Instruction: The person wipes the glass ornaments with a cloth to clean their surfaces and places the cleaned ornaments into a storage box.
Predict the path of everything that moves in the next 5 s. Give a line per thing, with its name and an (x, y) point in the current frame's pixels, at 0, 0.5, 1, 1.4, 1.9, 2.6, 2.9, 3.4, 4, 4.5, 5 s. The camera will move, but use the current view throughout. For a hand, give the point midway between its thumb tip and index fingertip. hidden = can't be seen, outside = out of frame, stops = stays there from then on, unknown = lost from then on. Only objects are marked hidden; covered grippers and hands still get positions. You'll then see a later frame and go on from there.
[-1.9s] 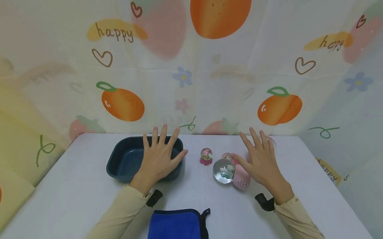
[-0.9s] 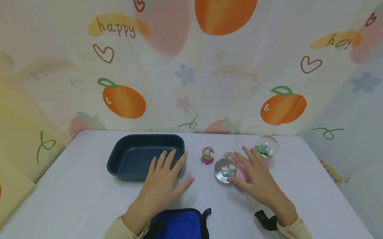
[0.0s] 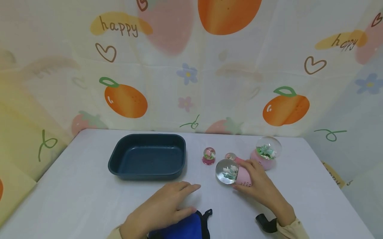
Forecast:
large snow globe with pink base: (233, 173) (233, 173) (234, 174) (233, 174) (234, 174) (236, 171) (234, 172) (223, 181) (223, 184) (221, 187) (219, 189)
blue cloth with black trim: (180, 226) (180, 226) (181, 227) (182, 229) (184, 226) (185, 201) (183, 180) (181, 172) (194, 186) (197, 193) (196, 195)
left hand: (195, 197) (191, 217) (187, 223) (188, 226) (188, 221) (184, 184) (174, 167) (174, 165) (183, 180) (193, 174) (193, 176)
right hand: (231, 174) (232, 174) (233, 175) (233, 175) (234, 176) (235, 173) (231, 174) (221, 182) (219, 183) (216, 188) (215, 189)

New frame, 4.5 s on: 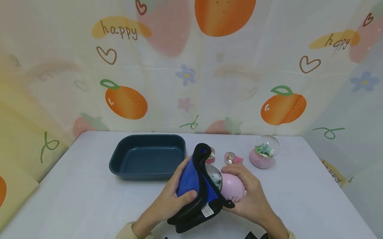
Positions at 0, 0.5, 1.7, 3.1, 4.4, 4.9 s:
large snow globe with pink base: (220, 184) (219, 186) (221, 186) (221, 188) (216, 190) (215, 193)
left hand: (192, 172) (193, 173) (196, 182) (193, 181) (200, 182) (199, 179)
right hand: (216, 185) (214, 186) (216, 187) (215, 187) (215, 192) (213, 193)

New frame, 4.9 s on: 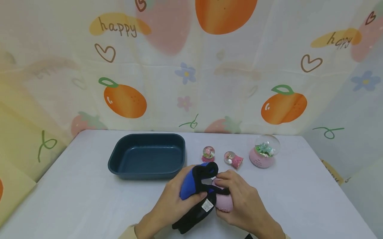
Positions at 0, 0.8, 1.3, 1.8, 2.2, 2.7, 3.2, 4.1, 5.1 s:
large snow globe with pink base: (215, 193) (215, 192) (214, 197) (215, 196) (218, 189) (216, 189) (217, 187) (220, 186) (220, 181)
blue cloth with black trim: (196, 197) (192, 197) (192, 199) (187, 193) (191, 191) (191, 190) (190, 193) (192, 186) (194, 186)
left hand: (199, 179) (198, 181) (197, 180) (189, 180) (193, 177) (192, 173) (191, 175) (194, 183) (195, 174)
right hand: (213, 193) (213, 195) (211, 199) (213, 195) (216, 188) (215, 189) (217, 186) (218, 184) (219, 181)

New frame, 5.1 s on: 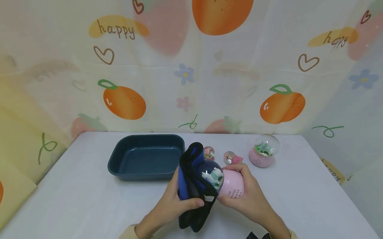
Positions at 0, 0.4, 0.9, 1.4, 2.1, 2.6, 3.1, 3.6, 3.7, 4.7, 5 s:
large snow globe with pink base: (219, 181) (223, 179) (219, 183) (219, 183) (217, 188) (214, 190) (213, 194) (217, 198) (218, 197) (216, 183) (218, 185)
blue cloth with black trim: (194, 186) (197, 185) (193, 187) (192, 186) (194, 190) (195, 195) (190, 196) (185, 197) (185, 197) (190, 187) (192, 188)
left hand: (194, 174) (196, 179) (195, 183) (195, 180) (198, 180) (200, 183) (193, 177) unknown
right hand: (219, 180) (223, 179) (218, 183) (219, 183) (214, 187) (212, 190) (212, 194) (216, 195) (217, 194) (215, 181) (214, 178)

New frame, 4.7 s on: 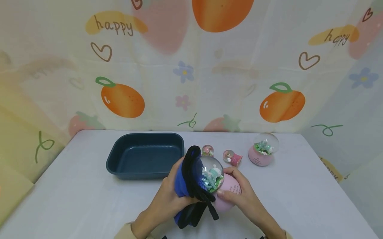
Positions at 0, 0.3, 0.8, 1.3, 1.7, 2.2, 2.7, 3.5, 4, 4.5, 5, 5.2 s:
large snow globe with pink base: (216, 182) (217, 184) (221, 187) (219, 191) (222, 183) (225, 179) (220, 187) (220, 187) (219, 194) (217, 203) (216, 193) (216, 191)
blue cloth with black trim: (190, 186) (191, 188) (195, 189) (201, 191) (193, 184) (184, 181) (195, 194) (196, 193) (190, 198) (187, 202) (185, 199) (186, 197)
left hand: (192, 175) (194, 178) (197, 182) (201, 186) (191, 177) (187, 172) (200, 185) (200, 185) (193, 180) (194, 188) (192, 181) (192, 179)
right hand: (215, 180) (213, 178) (213, 180) (210, 186) (216, 181) (224, 176) (219, 184) (219, 187) (217, 190) (217, 197) (215, 187) (212, 184)

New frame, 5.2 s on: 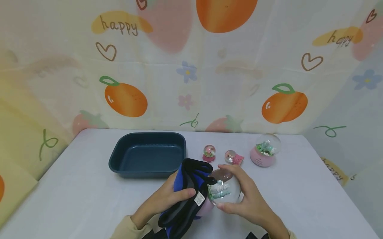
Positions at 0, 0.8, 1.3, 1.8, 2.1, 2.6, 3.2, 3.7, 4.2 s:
large snow globe with pink base: (217, 191) (219, 190) (218, 192) (221, 189) (221, 192) (218, 197) (216, 199) (215, 211) (218, 212)
blue cloth with black trim: (188, 196) (193, 196) (185, 188) (194, 193) (189, 194) (189, 199) (192, 201) (183, 198) (183, 201)
left hand: (194, 178) (199, 179) (188, 170) (200, 184) (193, 177) (196, 182) (202, 186) (193, 180) (194, 185)
right hand: (214, 184) (211, 187) (213, 189) (216, 185) (215, 189) (212, 193) (211, 196) (210, 208) (214, 207)

